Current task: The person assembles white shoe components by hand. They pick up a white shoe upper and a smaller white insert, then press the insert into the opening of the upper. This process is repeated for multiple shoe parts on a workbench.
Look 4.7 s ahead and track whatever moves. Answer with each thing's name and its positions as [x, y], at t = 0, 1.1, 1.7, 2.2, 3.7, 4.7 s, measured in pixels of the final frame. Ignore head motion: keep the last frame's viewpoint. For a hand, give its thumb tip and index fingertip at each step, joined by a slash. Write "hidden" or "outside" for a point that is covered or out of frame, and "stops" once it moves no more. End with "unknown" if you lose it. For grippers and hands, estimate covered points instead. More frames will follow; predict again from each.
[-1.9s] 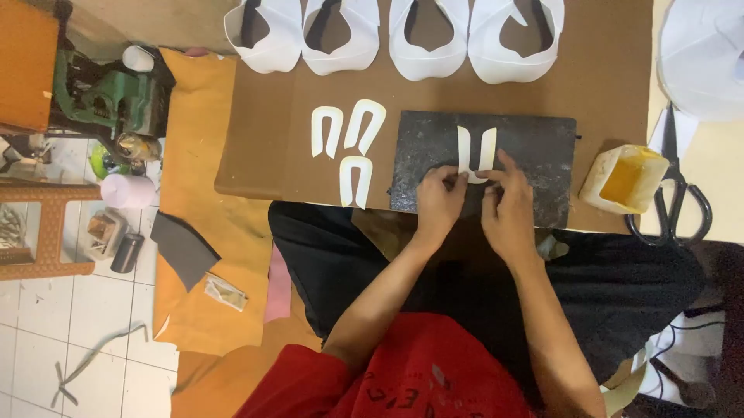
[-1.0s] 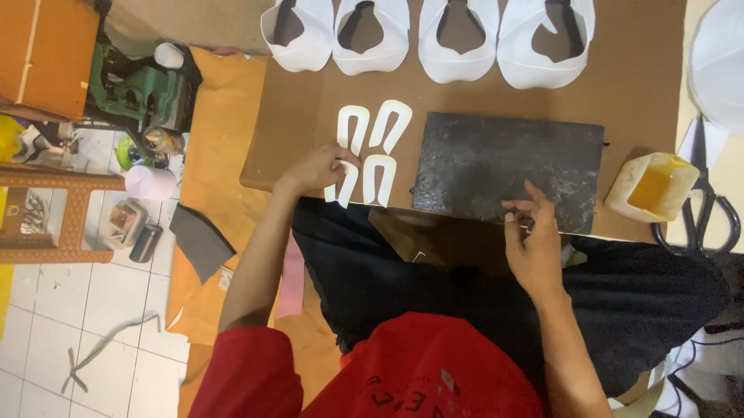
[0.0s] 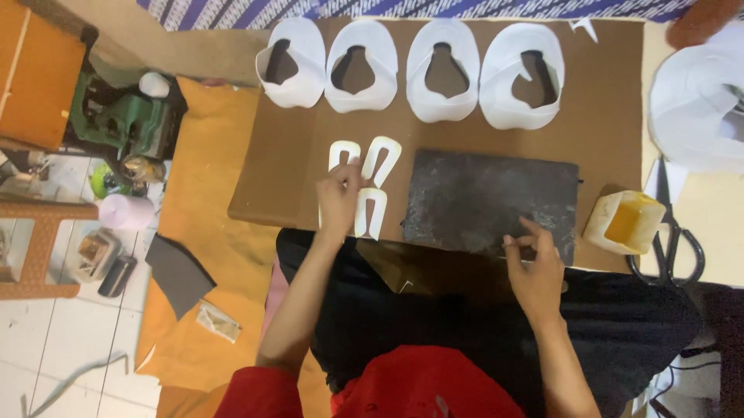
white U-shaped insert: [344, 156] [344, 156] [344, 156] [344, 156] [335, 146] [588, 333]
white shoe upper: [291, 64] [262, 44] [532, 169] [497, 189] [477, 204] [469, 208]
left hand: [359, 164]/[366, 181] [228, 36]/[228, 29] [488, 241]/[479, 238] [424, 185]/[460, 196] [338, 150]/[331, 145] [466, 168]/[434, 152]
right hand: [511, 239]/[523, 221] [515, 242]/[532, 217] [543, 166]/[547, 166] [518, 198]/[519, 172] [545, 224]/[569, 195] [603, 305]/[629, 238]

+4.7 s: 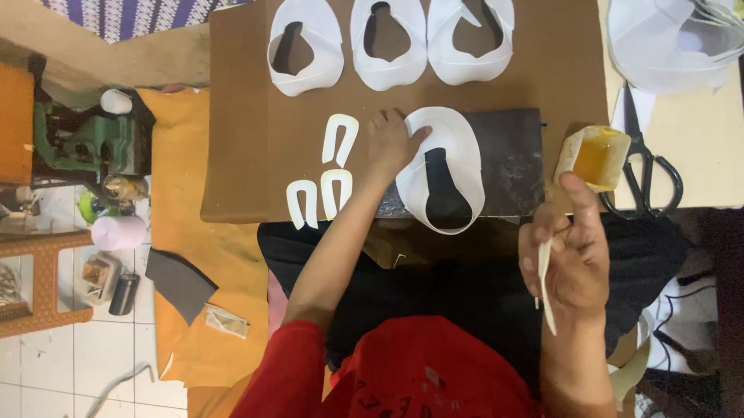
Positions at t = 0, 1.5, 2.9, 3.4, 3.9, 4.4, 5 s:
white U-shaped insert: [545, 279] [498, 289] [490, 291] [486, 289] [490, 283] [502, 283] [524, 262]
white shoe upper: [442, 170] [473, 192] [489, 208] [485, 208] [464, 229] [506, 221] [483, 206]
left hand: [429, 129]/[396, 118] [466, 180]/[457, 170] [481, 205]/[423, 213] [474, 207]/[435, 217] [395, 188]/[487, 214] [471, 283]/[456, 258] [462, 256]/[420, 267]
right hand: [554, 249]/[575, 174] [499, 281]/[533, 235] [495, 279]/[538, 267] [489, 273]/[531, 260] [485, 273]/[524, 251] [483, 286]/[519, 264] [500, 268]/[546, 241]

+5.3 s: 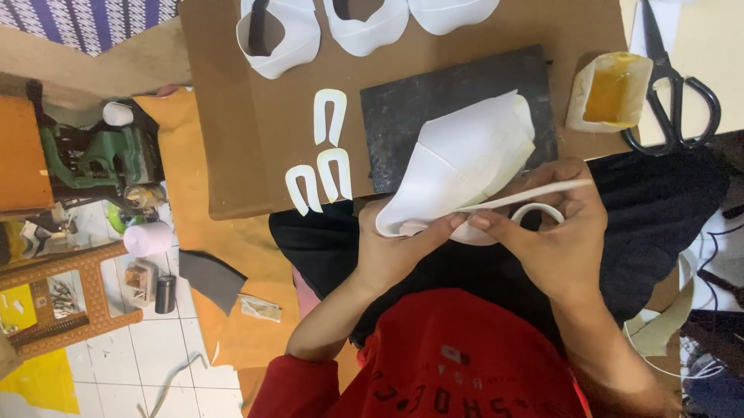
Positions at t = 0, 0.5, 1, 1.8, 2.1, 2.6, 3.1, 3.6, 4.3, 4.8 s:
white U-shaped insert: [525, 201] [519, 204] [502, 230] [485, 244] [490, 245] [491, 239] [479, 242] [476, 249] hidden hidden
white shoe upper: [459, 168] [457, 167] [441, 202] [437, 193] [444, 209] [449, 200] [446, 209] [446, 218] [455, 206] [458, 200]
left hand: [455, 222]/[430, 235] [452, 230]/[442, 197] [449, 238]/[426, 242] [435, 222]/[387, 241] [440, 262]/[419, 246] [435, 259]/[413, 255] [432, 261]/[389, 261] [431, 265]/[394, 258] [450, 249]/[447, 186] [452, 239]/[451, 219]
right hand: [474, 215]/[526, 193] [464, 217]/[519, 194] [456, 246]/[504, 215] [462, 252]/[488, 234] [467, 255]/[502, 232] [476, 249]/[511, 222] [483, 251]/[520, 223] [491, 235]/[519, 205] [463, 236]/[488, 113] [458, 222]/[492, 101]

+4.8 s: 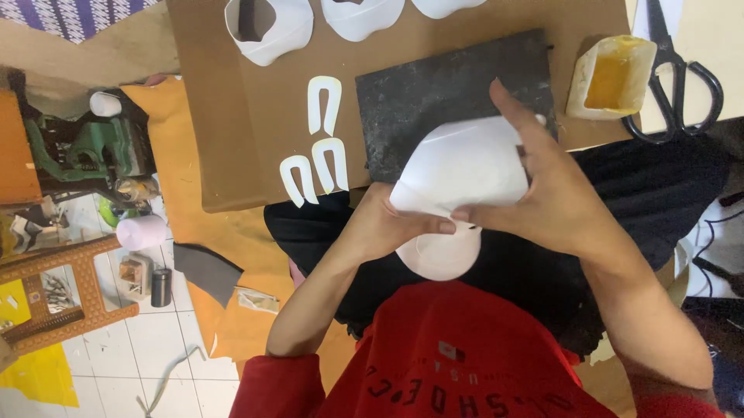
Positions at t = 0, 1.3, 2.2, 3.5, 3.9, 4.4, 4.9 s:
white U-shaped insert: hidden hidden hidden [468, 191] [462, 194] [448, 199] [477, 208]
white shoe upper: [458, 189] [461, 178] [443, 180] [420, 165] [415, 172] [407, 171] [430, 160]
left hand: [452, 229]/[451, 209] [445, 231]/[412, 231] [444, 201]/[456, 174] [432, 213]/[430, 167] [420, 208]/[426, 163] [427, 199]/[416, 163] [420, 194]/[435, 172]
right hand: [459, 212]/[494, 84] [463, 213]/[483, 115] [442, 206]/[466, 98] [483, 193]/[482, 159] [470, 218]/[474, 202] [441, 252]/[440, 215] [468, 176]/[481, 158]

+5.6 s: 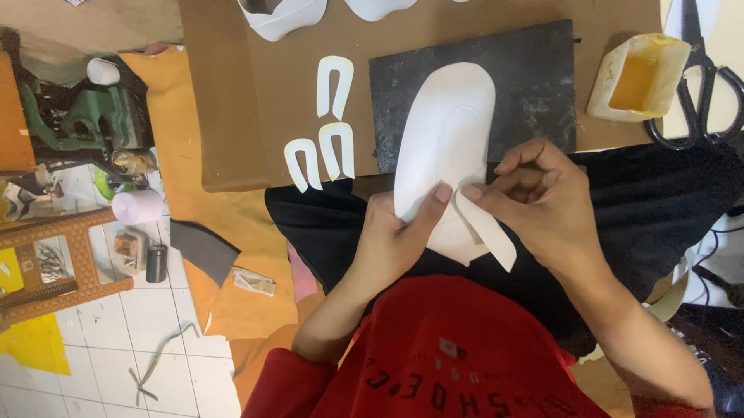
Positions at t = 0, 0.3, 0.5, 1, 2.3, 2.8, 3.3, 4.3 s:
white U-shaped insert: [484, 225] [480, 228] [476, 229] [479, 223] [473, 189] [464, 172] [465, 173] hidden
white shoe upper: [445, 160] [441, 172] [439, 166] [435, 162] [409, 132] [392, 129] [397, 129] [431, 139]
left hand: [446, 196]/[428, 232] [450, 195]/[445, 211] [453, 198]/[434, 214] [451, 181]/[430, 191] [443, 171]/[417, 141] [426, 158]/[404, 138] [426, 161]/[408, 126] [426, 187]/[437, 164]
right hand: [471, 191]/[503, 177] [465, 192]/[502, 182] [465, 189]/[491, 178] [466, 201]/[474, 185] [480, 214]/[480, 195] [490, 235]/[478, 175] [479, 219]/[481, 163] [456, 185]/[475, 137]

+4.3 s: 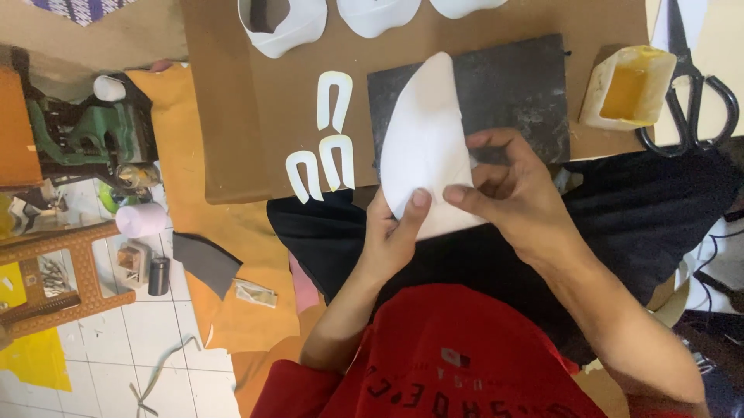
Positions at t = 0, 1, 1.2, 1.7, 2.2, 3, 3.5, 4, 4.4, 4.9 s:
white U-shaped insert: hidden [442, 154] [450, 149] [450, 171] [427, 192] [433, 197] [426, 196] [427, 191] [435, 183] [434, 186]
white shoe upper: [425, 149] [442, 146] [438, 147] [445, 155] [459, 177] [466, 197] [460, 206] [464, 200] [464, 189] [476, 197]
left hand: [422, 195]/[432, 173] [438, 187]/[413, 139] [450, 183]/[409, 142] [433, 196]/[428, 157] [440, 180]/[428, 181] [456, 197]/[447, 191] [419, 167]/[426, 193] [449, 197]/[446, 190] [462, 214]/[445, 210] [461, 235]/[447, 218]
right hand: [450, 193]/[467, 147] [438, 174]/[486, 124] [448, 173]/[479, 135] [458, 186]/[468, 167] [433, 218]/[463, 179] [447, 210]/[487, 175] [440, 226]/[473, 186] [443, 218]/[482, 172] [443, 198]/[475, 158] [461, 220]/[474, 160]

